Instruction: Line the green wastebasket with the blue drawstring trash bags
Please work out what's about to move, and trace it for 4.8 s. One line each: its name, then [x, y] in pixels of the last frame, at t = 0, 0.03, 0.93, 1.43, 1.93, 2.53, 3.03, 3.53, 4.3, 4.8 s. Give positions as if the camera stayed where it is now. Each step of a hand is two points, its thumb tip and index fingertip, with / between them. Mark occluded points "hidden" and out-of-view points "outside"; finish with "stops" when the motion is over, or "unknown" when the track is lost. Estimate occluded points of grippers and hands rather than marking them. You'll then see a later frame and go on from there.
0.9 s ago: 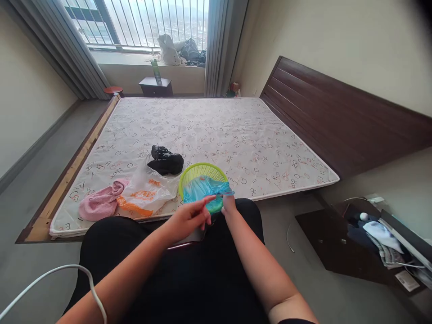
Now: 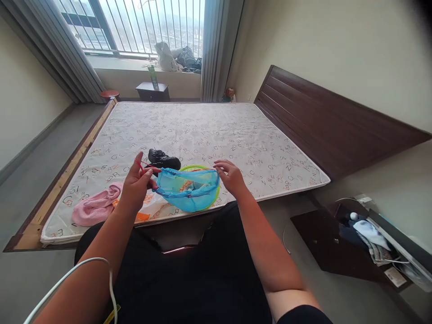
blue drawstring trash bag: [189, 189] [189, 189] [185, 183] [191, 179] [190, 191] [198, 195] [196, 194] [196, 201] [191, 199] [191, 199]
left hand: [154, 171]/[140, 152] [154, 171]/[141, 151] [122, 144]/[134, 161] [158, 135]/[164, 137] [172, 129]/[171, 156] [201, 171]/[198, 179] [194, 174]/[203, 172] [213, 178]/[210, 186] [190, 166]/[190, 170] [192, 176]/[193, 180]
right hand: [217, 167]/[212, 166] [217, 165]/[212, 164] [231, 125]/[226, 123] [224, 116]/[226, 103] [181, 158]/[176, 149] [204, 134]/[203, 133] [204, 138]/[204, 138] [191, 143]/[197, 148] [202, 188]/[200, 189] [191, 183]/[190, 176]

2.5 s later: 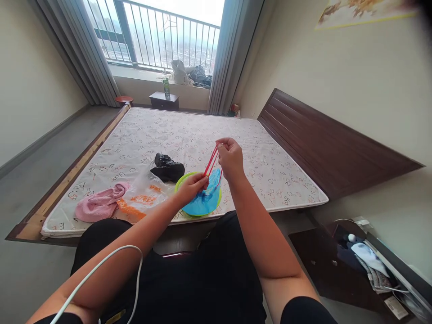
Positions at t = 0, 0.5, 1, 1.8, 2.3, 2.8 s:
blue drawstring trash bag: [206, 198] [205, 197] [204, 203] [199, 201] stops
left hand: [210, 176]/[206, 184] [203, 179]/[211, 178] [220, 185]/[215, 192] [200, 171]/[199, 175] [202, 180]/[201, 185] [198, 188]/[199, 187]
right hand: [216, 144]/[215, 144] [215, 148]/[215, 148] [205, 151]/[209, 156] [209, 192]/[208, 193] [200, 187]/[199, 181] [197, 189]/[199, 188]

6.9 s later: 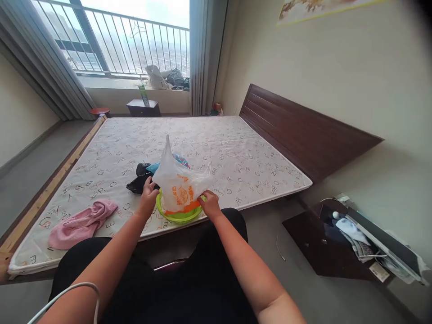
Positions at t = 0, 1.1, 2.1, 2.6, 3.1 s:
white plastic bag with orange print: [180, 186] [182, 200] [182, 211] [179, 204] [175, 208]
right hand: [199, 198]/[197, 196] [199, 192]/[197, 194] [203, 225]/[204, 224] [192, 203]/[204, 189] [183, 216]/[189, 200]

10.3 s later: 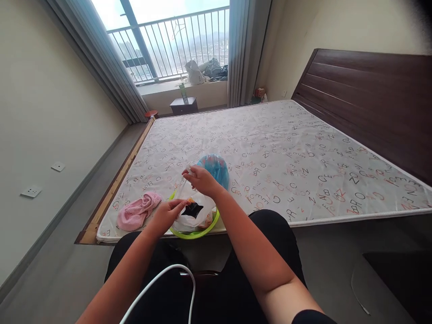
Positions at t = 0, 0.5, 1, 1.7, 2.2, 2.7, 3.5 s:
white plastic bag with orange print: [194, 210] [189, 216] [189, 218] [188, 212] [185, 216] [188, 219] [194, 207]
crumpled black bag: [192, 210] [191, 215] [192, 217] [186, 212] [185, 214] [185, 217] hidden
left hand: [188, 205]/[188, 206] [181, 199]/[180, 195] unknown
right hand: [184, 176]/[184, 178] [161, 200]/[163, 206] [168, 204]/[164, 210] [177, 185]/[177, 190] [174, 204]/[174, 208] [172, 199]/[172, 206] [214, 169]/[216, 172]

